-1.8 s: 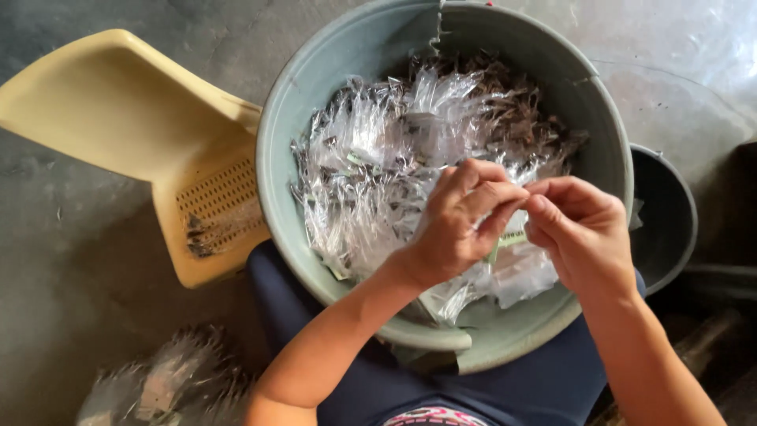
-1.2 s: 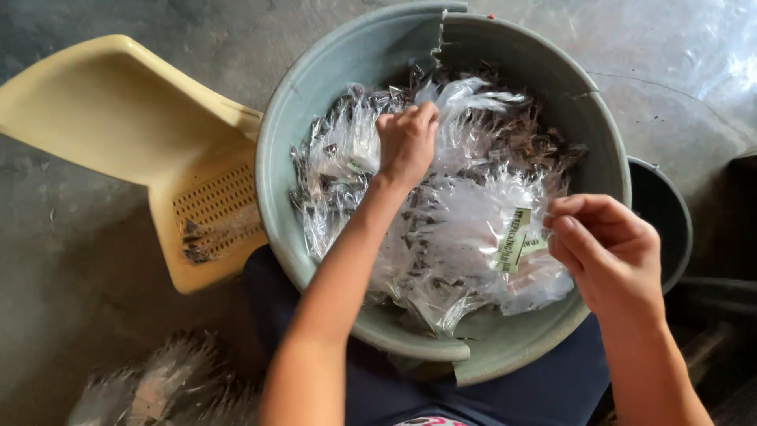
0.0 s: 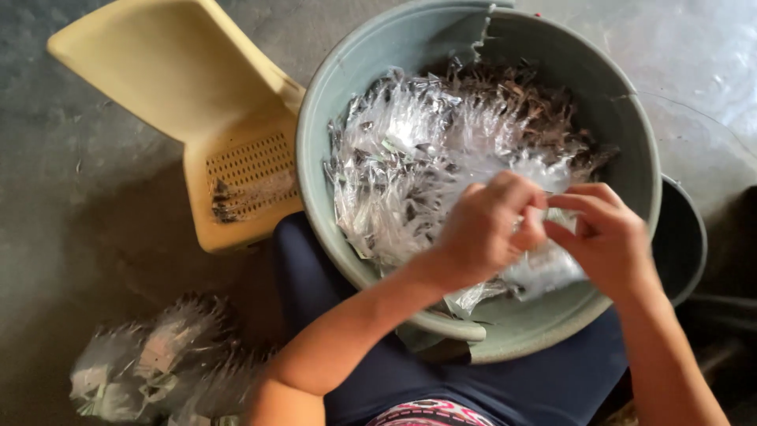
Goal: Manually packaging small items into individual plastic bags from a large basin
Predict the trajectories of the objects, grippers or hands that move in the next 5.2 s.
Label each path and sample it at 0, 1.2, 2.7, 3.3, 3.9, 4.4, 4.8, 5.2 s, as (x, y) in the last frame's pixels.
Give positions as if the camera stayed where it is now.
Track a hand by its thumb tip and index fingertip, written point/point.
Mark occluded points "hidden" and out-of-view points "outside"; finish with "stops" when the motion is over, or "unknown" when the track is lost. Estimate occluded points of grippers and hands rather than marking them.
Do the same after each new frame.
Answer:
bunch of clear plastic packets with labels: (509, 231) (512, 210) (535, 219) (565, 200) (488, 237) (498, 234) (497, 234) (497, 221)
small clear plastic packet: hidden hidden hidden (412, 165) (478, 156) hidden hidden hidden
left hand: (529, 207)/(533, 206) (426, 125)/(438, 107) (470, 315)/(477, 302) (386, 148)/(382, 147) (470, 186)/(476, 163) (493, 190)/(494, 190) (503, 188)/(512, 191) (476, 174)/(478, 172)
right hand: (548, 229)/(551, 200) (558, 185)/(563, 169) (670, 191)/(679, 188) (665, 165)/(666, 160) (485, 166)/(483, 164) (499, 180)/(502, 177) (504, 185)/(513, 177) (506, 198)/(516, 189)

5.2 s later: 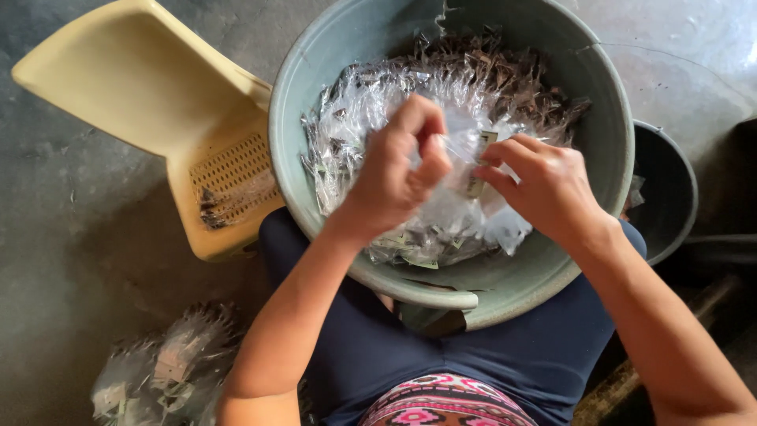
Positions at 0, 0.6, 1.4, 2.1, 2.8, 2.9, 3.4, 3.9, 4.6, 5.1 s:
bunch of clear plastic packets with labels: (471, 189) (548, 223) (549, 205) (507, 215) (487, 222) (482, 219) (474, 220) (482, 219) (458, 218) (459, 222)
small clear plastic packet: hidden hidden (469, 90) (471, 158) (466, 173) hidden hidden hidden hidden hidden
left hand: (445, 145)/(446, 143) (518, 203)/(518, 191) (446, 113)/(450, 120) (466, 165)/(464, 128) (463, 165)/(479, 155) (472, 164)/(483, 159) (467, 147)/(462, 141) (515, 192)/(502, 116) (482, 156)/(483, 163) (483, 175)/(491, 169)
right hand: (479, 168)/(487, 158) (660, 219)/(664, 201) (638, 196)/(650, 176) (506, 155)/(504, 152) (475, 156)/(471, 144) (474, 159)/(475, 151) (469, 164)/(483, 117) (489, 145)/(486, 152) (454, 168)/(470, 162) (491, 151)/(485, 146)

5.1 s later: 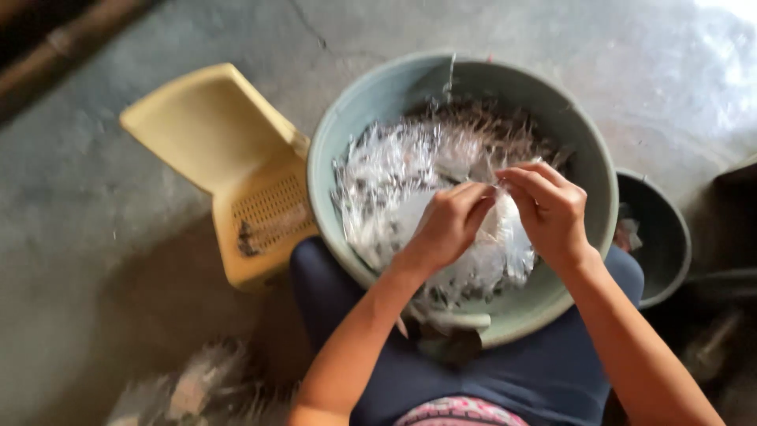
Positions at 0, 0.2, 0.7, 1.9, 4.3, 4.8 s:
bunch of clear plastic packets with labels: (473, 243) (471, 217) (481, 237) (462, 224) hidden hidden
left hand: (494, 200)/(501, 195) (489, 194)/(487, 190) (495, 192)/(505, 186) (498, 196)/(503, 190) unknown
right hand: (502, 179)/(497, 174) (505, 170)/(521, 159) (519, 192)/(514, 184) (505, 187)/(504, 186) (573, 218)/(571, 212) (533, 236)/(536, 235)

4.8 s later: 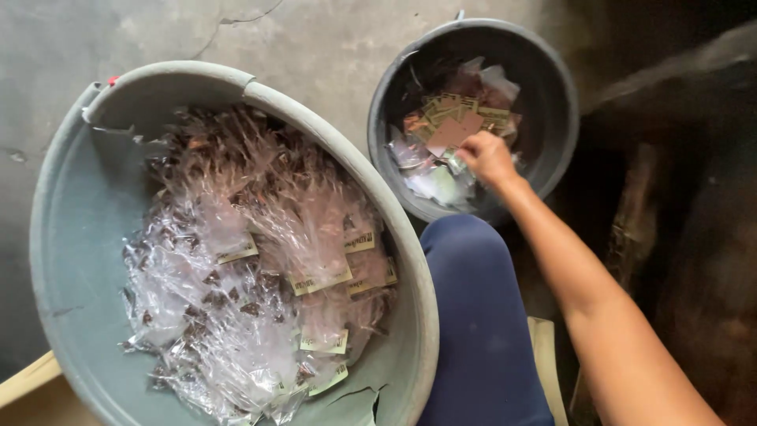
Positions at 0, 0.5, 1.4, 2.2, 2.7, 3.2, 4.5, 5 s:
bunch of clear plastic packets with labels: hidden hidden hidden hidden (279, 344) (235, 350) (340, 386) (359, 372)
thin clear plastic tie strip: hidden (485, 122) (265, 405) hidden hidden hidden (386, 382) (446, 357)
right hand: (459, 154)/(461, 150) (495, 128)/(494, 127) (342, 398)/(318, 379) (317, 349)/(306, 354) (275, 336)/(280, 335) (240, 336)/(247, 333) (407, 356)/(423, 357) (410, 345)/(406, 347)

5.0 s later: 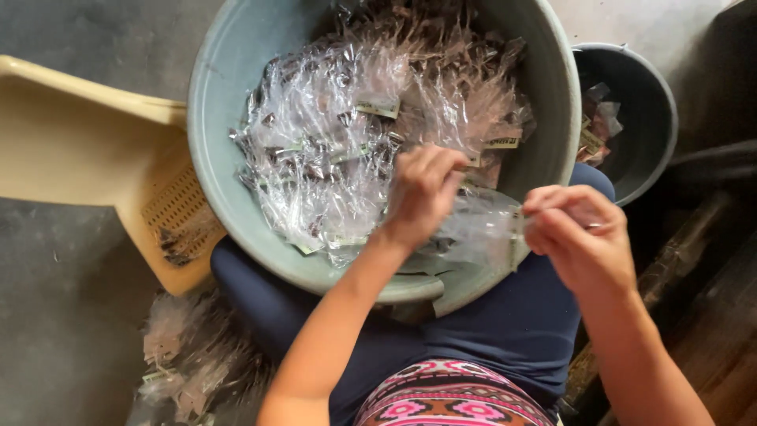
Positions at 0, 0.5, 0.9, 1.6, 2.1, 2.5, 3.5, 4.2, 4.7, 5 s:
bunch of clear plastic packets with labels: (479, 231) (497, 222) (445, 246) (466, 221) (496, 235) (484, 217) (446, 192) (446, 202) (451, 206) (459, 199)
thin clear plastic tie strip: (585, 225) (579, 204) hidden hidden (601, 257) (574, 217) hidden hidden hidden hidden
small clear plastic packet: hidden (447, 95) (449, 191) hidden hidden hidden hidden hidden hidden hidden
small clear plastic packet: hidden hidden hidden hidden hidden (450, 114) (442, 198) hidden hidden hidden
left hand: (460, 168)/(468, 165) (431, 130)/(426, 116) (435, 201)/(446, 178) (447, 227)/(456, 224) (438, 158)/(446, 160) (422, 145)/(420, 132) (438, 205)/(449, 183) (445, 211)/(451, 204) (440, 203)/(449, 196) (461, 208)/(457, 202)
right hand: (546, 215)/(549, 211) (542, 202)/(543, 189) (457, 190)/(453, 192) (484, 233)/(485, 221) (587, 256)/(584, 247) (539, 219)/(538, 206) (456, 189)/(454, 193) (446, 210)/(437, 206) (473, 205)/(474, 202) (466, 214)/(467, 206)

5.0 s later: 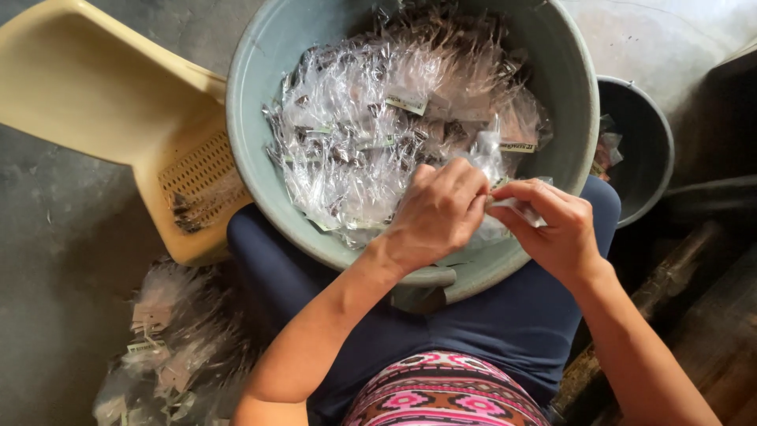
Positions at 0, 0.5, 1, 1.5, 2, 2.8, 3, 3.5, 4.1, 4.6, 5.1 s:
bunch of clear plastic packets with labels: (487, 189) (507, 225) (532, 226) (538, 219) (478, 219) (510, 202) (509, 197) (508, 192) (470, 211) (484, 204) (493, 192)
thin clear plastic tie strip: hidden (583, 206) (614, 261) (652, 245) (629, 221) (598, 188) (591, 181) (607, 189) hidden hidden (589, 187)
small clear plastic packet: hidden hidden hidden (500, 84) (483, 163) hidden hidden hidden hidden hidden hidden
small clear plastic packet: hidden hidden hidden hidden hidden hidden (410, 70) (423, 37) (468, 161) hidden hidden
left hand: (489, 197)/(485, 191) (536, 203)/(539, 189) (449, 158)/(462, 165) (462, 103)/(462, 99) (469, 187)/(484, 162) (531, 193)/(547, 175) (511, 145)/(516, 127) (396, 67)/(398, 62) (462, 188)/(477, 165) (464, 193)/(470, 190) (469, 89)/(484, 88)
right hand: (493, 205)/(495, 196) (548, 207)/(547, 198) (650, 272)/(659, 263) (619, 247)/(624, 243) (492, 172)/(487, 172) (549, 195)/(550, 185) (568, 190)/(571, 179) (585, 194)/(588, 182) (485, 175)/(482, 174) (514, 209)/(514, 201) (558, 188)/(556, 189)

